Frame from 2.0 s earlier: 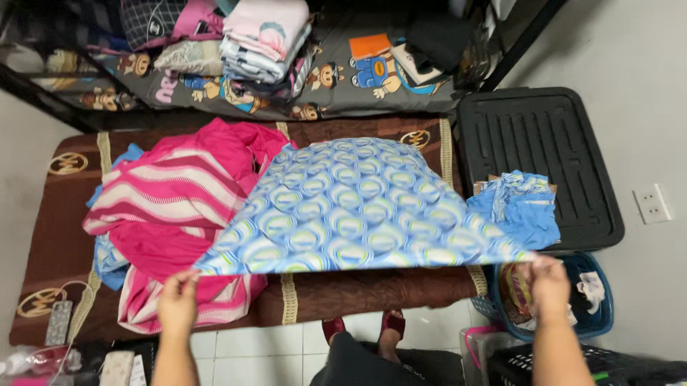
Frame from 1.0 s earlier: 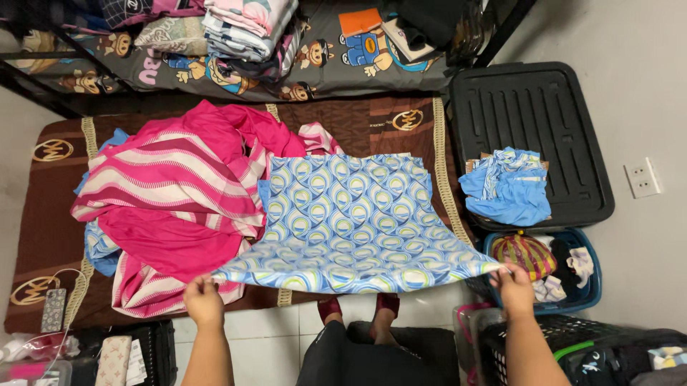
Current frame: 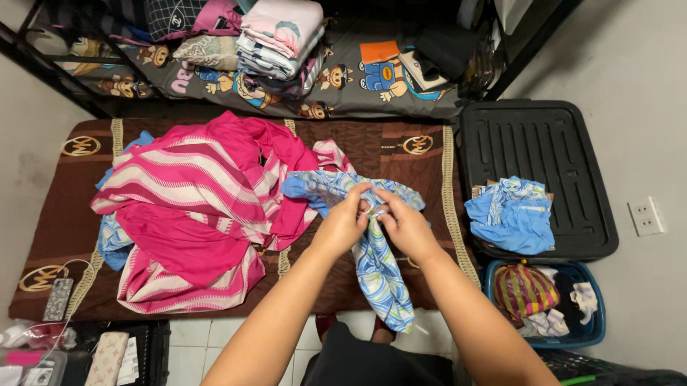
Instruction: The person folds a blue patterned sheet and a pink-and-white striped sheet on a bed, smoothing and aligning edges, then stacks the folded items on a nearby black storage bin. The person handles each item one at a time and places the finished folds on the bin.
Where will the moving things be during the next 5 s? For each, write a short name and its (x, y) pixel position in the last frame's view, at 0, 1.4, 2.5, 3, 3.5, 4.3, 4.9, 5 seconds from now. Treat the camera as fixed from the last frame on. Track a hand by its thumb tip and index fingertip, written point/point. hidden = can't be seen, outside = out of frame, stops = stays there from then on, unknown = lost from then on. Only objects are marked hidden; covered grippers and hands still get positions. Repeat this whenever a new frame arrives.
blue swirl-patterned sheet: (370, 231) (358, 182) (441, 153) (394, 244) (396, 266) (390, 205) (390, 206) (389, 215)
left hand: (366, 216)/(369, 186) (272, 150)/(272, 136) (344, 150)/(335, 141) (332, 287)/(333, 283) (331, 354)/(336, 344) (347, 204)/(345, 200) (369, 179)/(362, 166) (371, 196)/(366, 181)
right hand: (381, 215)/(377, 197) (473, 139)/(473, 135) (571, 186)/(577, 181) (456, 314)/(457, 311) (453, 363)/(453, 360) (446, 216)/(450, 214) (423, 190)/(437, 177) (413, 201)/(426, 186)

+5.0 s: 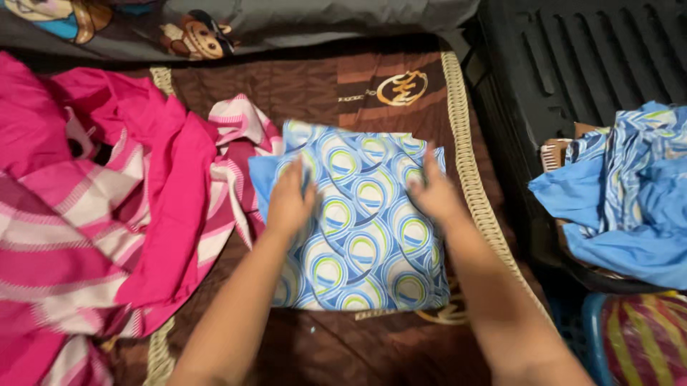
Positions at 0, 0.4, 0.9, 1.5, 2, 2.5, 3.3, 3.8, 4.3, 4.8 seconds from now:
blue swirl-patterned sheet: (360, 220) (352, 224) (356, 226) (349, 225) (347, 227) (350, 229) (322, 98) (342, 225) (338, 226) (335, 253)
pink-and-white striped sheet: (75, 220) (75, 220) (75, 220) (102, 245) (111, 239) (151, 246) stops
left hand: (314, 185)/(298, 155) (291, 216)/(272, 204) (307, 224)/(288, 205) (188, 223)/(185, 198) (180, 230)/(167, 235) (294, 212)/(291, 218) (215, 145)/(224, 136) (272, 281)/(264, 282) (282, 224)/(256, 217) (315, 338)/(322, 328)
right hand: (407, 182)/(429, 146) (403, 215)/(419, 194) (405, 211)/(419, 213) (400, 222)/(410, 218) (397, 221)/(412, 220) (400, 219)/(402, 219) (414, 154)/(421, 128) (406, 265)/(411, 234) (391, 245)/(417, 204) (376, 263)/(352, 246)

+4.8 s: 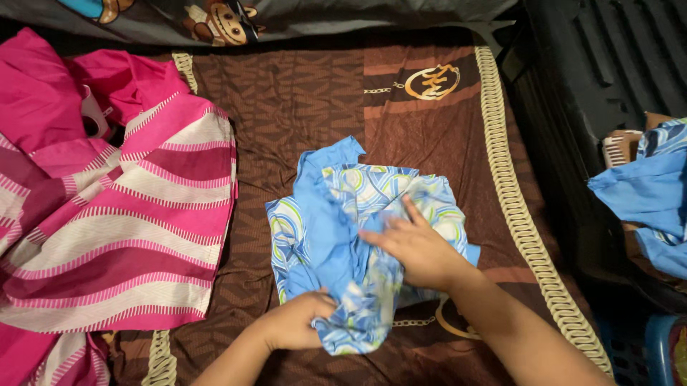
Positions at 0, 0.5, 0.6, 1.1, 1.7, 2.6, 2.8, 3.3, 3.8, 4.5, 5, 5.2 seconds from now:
blue swirl-patterned sheet: (360, 247) (375, 274) (377, 276) (378, 281) (391, 292) (379, 285) (383, 286) (374, 285) (370, 283) (354, 220) (358, 219) (358, 211)
left hand: (328, 341)/(337, 330) (315, 347)/(317, 337) (316, 282)/(318, 284) (385, 245)/(378, 224) (390, 288)/(399, 269) (354, 332)/(366, 317) (369, 285)/(363, 255) (342, 358)/(359, 346) (300, 355)/(332, 343) (267, 209)/(278, 212) (346, 230)/(332, 199) (326, 218)/(304, 189)
right hand: (405, 262)/(379, 239) outside/(408, 370) (410, 382)/(402, 371) (426, 258)/(416, 246) (470, 332)/(468, 337) (445, 311)/(443, 302) (424, 275)/(405, 253) (474, 322)/(449, 298) (464, 332)/(440, 308) (423, 190)/(440, 188) (368, 224)/(373, 191) (380, 215)/(398, 179)

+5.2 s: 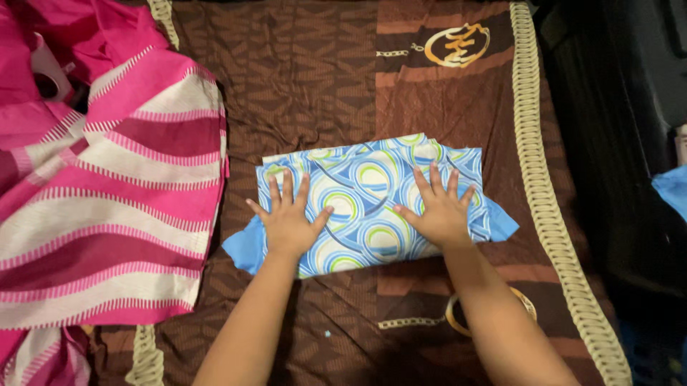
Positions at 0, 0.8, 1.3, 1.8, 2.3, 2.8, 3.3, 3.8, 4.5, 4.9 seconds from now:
blue swirl-patterned sheet: (368, 207) (368, 208) (368, 205) (377, 74) (355, 205) (356, 199) (361, 222) (570, 86) (626, 190) (597, 185)
left hand: (332, 214)/(307, 180) (361, 175)/(345, 144) (379, 148)/(371, 163) (306, 148)/(310, 149) (295, 219)/(291, 223) (351, 207)/(343, 172) (346, 205)/(330, 203) outside/(674, 35) outside outside
right hand: (393, 212)/(415, 171) (416, 252)/(419, 247) (457, 202)/(442, 189) (458, 125)/(452, 128) (404, 201)/(429, 193) (365, 207)/(377, 174) (398, 219)/(391, 225) outside outside outside

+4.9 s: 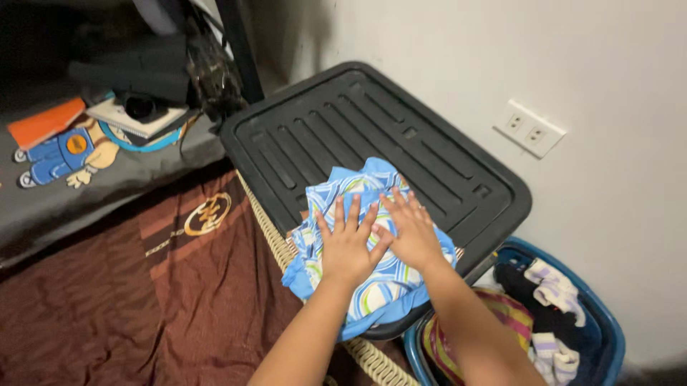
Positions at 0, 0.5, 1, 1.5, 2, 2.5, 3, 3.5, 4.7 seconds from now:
blue swirl-patterned sheet: (370, 241) (377, 238) (373, 239) (377, 209) (382, 198) stops
left hand: (388, 238)/(373, 205) (389, 233)/(364, 198) (382, 234)/(359, 201) (239, 315)/(218, 272) outside outside outside unknown
right hand: (373, 228)/(382, 196) (377, 222)/(385, 194) (373, 224)/(379, 194) (366, 219)/(369, 186) (135, 374)/(108, 348) outside outside unknown

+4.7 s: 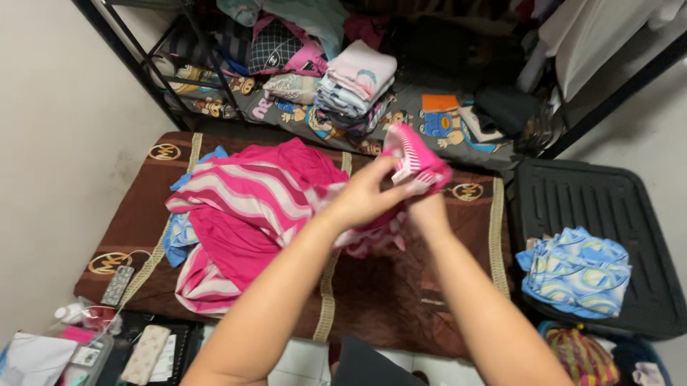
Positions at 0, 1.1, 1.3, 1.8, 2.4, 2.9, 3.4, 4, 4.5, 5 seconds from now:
pink-and-white striped sheet: (311, 202) (321, 209) (321, 201) (340, 189) (351, 193) (380, 203) (444, 196) (371, 185) (397, 226) (407, 225)
left hand: (404, 190)/(402, 169) (397, 250)/(401, 239) (351, 240)/(345, 224) (245, 152)/(246, 144) (243, 163)/(268, 142) (384, 197)/(398, 186) (351, 236)/(366, 265) (388, 217)/(394, 208) (356, 235)/(350, 219) (383, 219)/(371, 187)
right hand: (401, 182)/(403, 165) (397, 202)/(374, 210) (403, 200)/(397, 180) (451, 187)/(449, 160) (450, 206)/(450, 192) (400, 190)/(397, 177) (488, 186)/(480, 173) (430, 205)/(440, 179) (463, 183)/(455, 178) (452, 192)/(442, 186)

